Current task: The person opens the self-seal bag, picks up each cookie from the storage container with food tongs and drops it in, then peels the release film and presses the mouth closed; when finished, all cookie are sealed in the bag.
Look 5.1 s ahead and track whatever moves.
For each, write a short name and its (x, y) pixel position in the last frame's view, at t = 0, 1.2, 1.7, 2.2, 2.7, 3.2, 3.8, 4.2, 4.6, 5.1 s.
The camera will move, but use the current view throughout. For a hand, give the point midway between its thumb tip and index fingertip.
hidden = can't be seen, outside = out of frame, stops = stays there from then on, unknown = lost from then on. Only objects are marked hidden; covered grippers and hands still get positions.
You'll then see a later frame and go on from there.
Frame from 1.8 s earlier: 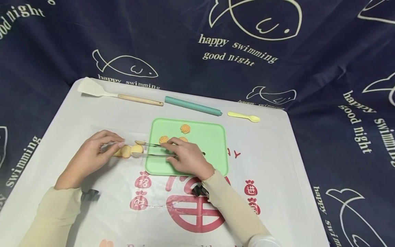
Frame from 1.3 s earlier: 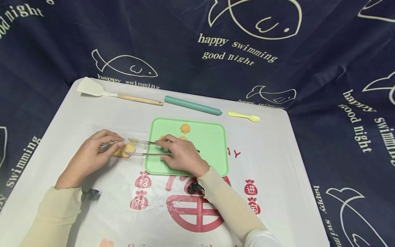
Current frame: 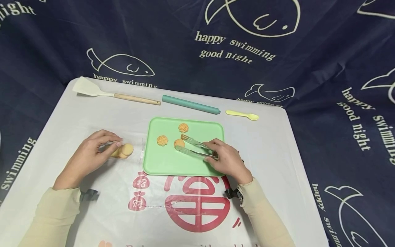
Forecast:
metal food tongs: (201, 149) (177, 150) (157, 153) (156, 151) (202, 134) (203, 140) (200, 140) (193, 146) (167, 151) (154, 150)
round golden cookie: (180, 144) (154, 148) (132, 152) stops
round golden cookie: (183, 128) (183, 128) (183, 128) (183, 128) (183, 128) (181, 131) (179, 135) (172, 141) (143, 152) (137, 154)
right hand: (207, 152) (184, 153) (164, 154) (162, 153) (206, 135) (208, 142) (206, 142) (199, 148) (175, 153) (163, 151)

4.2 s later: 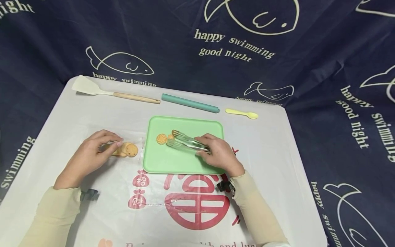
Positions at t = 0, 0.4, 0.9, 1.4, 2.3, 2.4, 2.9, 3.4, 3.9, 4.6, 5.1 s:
metal food tongs: (193, 144) (167, 150) (153, 148) (163, 150) (148, 147) (148, 147) (147, 145) (161, 144) (186, 141) (184, 144) (179, 143)
round golden cookie: (171, 139) (142, 150) (137, 152) (138, 152) (125, 147) stops
right hand: (199, 146) (174, 152) (163, 149) (169, 152) (156, 147) (156, 147) (154, 146) (167, 146) (192, 143) (190, 146) (186, 146)

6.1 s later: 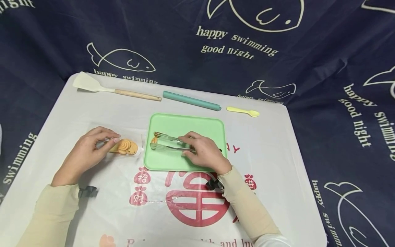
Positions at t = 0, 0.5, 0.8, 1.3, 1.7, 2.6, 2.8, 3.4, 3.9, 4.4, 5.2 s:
metal food tongs: (176, 144) (176, 145) (175, 145) (169, 145) (153, 148) (144, 144) (144, 143) (142, 140) (148, 140) (216, 133) (244, 149)
round golden cookie: (154, 143) (155, 144) (154, 145) (147, 145) (130, 146) (122, 141) stops
left hand: (121, 139) (121, 140) (121, 140) (121, 139) (120, 139) (118, 137) (119, 137) (113, 132) (114, 131) (117, 133) (118, 134)
right hand: (183, 147) (183, 147) (182, 148) (177, 148) (162, 149) (153, 146) (153, 145) (151, 142) (156, 143) (222, 133) (248, 144)

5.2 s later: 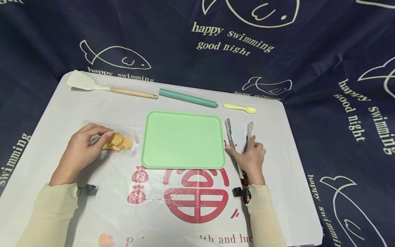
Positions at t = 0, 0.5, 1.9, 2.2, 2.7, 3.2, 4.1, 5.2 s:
clear self-seal bag: (115, 139) (114, 140) (114, 141) (114, 141) (115, 141) (126, 132) (133, 137) (134, 138)
thin clear release film strip: hidden hidden hidden hidden hidden hidden (143, 119) (153, 130)
left hand: (114, 133) (114, 134) (129, 125) (130, 128) (133, 129) (127, 113) (143, 120) (141, 120)
right hand: (245, 141) (179, 141) (122, 156) (121, 156) (120, 157) (132, 153) (147, 121) (163, 127)

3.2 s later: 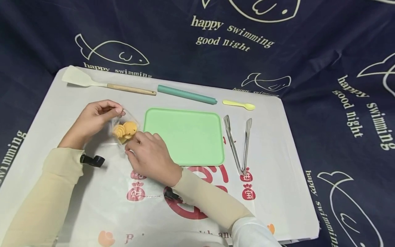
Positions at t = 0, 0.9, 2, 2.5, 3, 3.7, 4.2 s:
clear self-seal bag: (124, 129) (131, 134) (133, 135) (135, 137) (136, 138) (154, 139) (142, 133)
thin clear release film strip: hidden (142, 116) (152, 127) (180, 162) (180, 199) (186, 188) (186, 188)
left hand: (126, 110) (142, 116) (139, 117) (141, 115) (147, 116) (153, 138) (154, 147)
right hand: (131, 151) (146, 118) (162, 124) (191, 168) (192, 201) (186, 138) (152, 119)

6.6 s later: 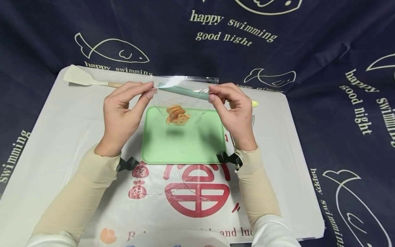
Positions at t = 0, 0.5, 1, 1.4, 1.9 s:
clear self-seal bag: (181, 106) (181, 111) (182, 116) (173, 122) (123, 154)
left hand: (156, 90) (158, 91) (159, 93) (148, 106) (99, 132)
right hand: (214, 91) (212, 97) (213, 104) (204, 114) (149, 132)

